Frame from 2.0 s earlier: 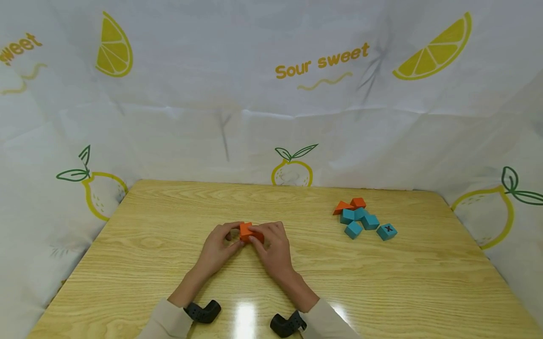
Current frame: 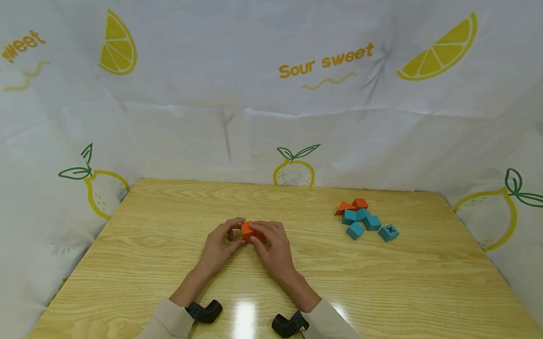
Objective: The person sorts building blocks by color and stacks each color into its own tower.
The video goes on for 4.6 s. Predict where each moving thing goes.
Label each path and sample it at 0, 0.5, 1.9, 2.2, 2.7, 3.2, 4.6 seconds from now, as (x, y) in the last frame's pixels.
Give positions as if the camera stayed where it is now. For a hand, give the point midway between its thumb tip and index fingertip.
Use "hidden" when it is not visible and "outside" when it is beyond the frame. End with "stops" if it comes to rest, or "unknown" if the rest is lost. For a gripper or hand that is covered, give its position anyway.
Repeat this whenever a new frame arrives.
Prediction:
right hand: (255, 233) (256, 233) (257, 233) (260, 231) (281, 217) (317, 204) (362, 200)

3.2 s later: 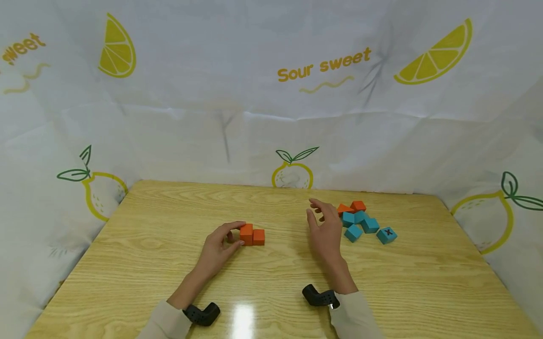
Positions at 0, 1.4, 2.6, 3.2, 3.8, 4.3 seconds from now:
right hand: (315, 206) (360, 203) (368, 208) stops

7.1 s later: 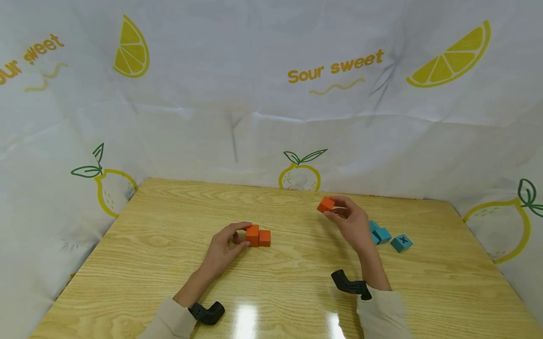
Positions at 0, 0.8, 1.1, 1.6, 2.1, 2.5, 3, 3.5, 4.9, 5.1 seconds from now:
orange cube block: (326, 205) (308, 210) (303, 211) (291, 217) (274, 225) (267, 231) stops
right hand: (334, 205) (316, 210) (310, 212) (297, 217) (281, 227) (274, 232) (272, 233) (271, 235) (306, 215) (315, 215)

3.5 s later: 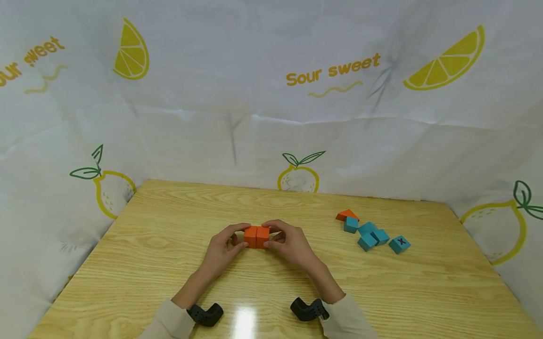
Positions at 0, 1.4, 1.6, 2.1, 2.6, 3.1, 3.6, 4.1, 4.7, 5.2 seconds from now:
orange triangular block: (347, 215) (347, 215) (347, 215) (347, 215) (347, 215) (347, 215) (345, 215) (342, 219) (337, 222) (331, 223)
right hand: (269, 237) (305, 217) (314, 216) (331, 210) (337, 213) (340, 213) (348, 211) (348, 213) (345, 217) (343, 216)

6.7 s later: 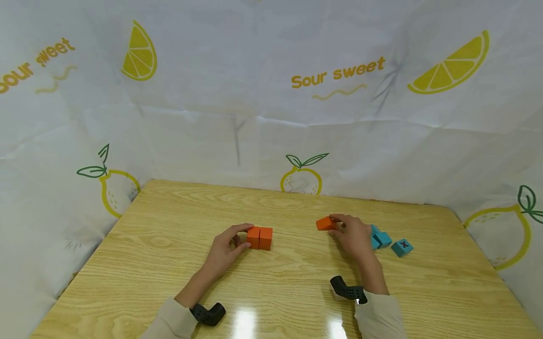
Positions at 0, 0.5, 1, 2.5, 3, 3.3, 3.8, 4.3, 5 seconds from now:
orange triangular block: (326, 223) (324, 226) (326, 222) (301, 215) (286, 219) (279, 221) (273, 224) (270, 226) (259, 229)
right hand: (338, 224) (337, 227) (336, 222) (311, 216) (296, 222) (288, 224) (282, 227) (278, 229) (268, 231)

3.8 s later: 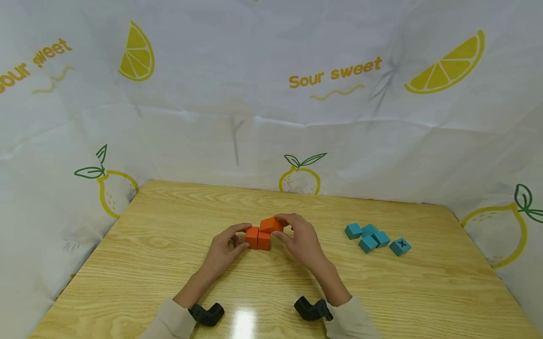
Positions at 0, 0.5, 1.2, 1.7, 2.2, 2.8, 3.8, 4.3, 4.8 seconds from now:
orange triangular block: (271, 224) (268, 226) (258, 229) stops
right hand: (280, 227) (277, 228) (267, 231) (266, 232) unknown

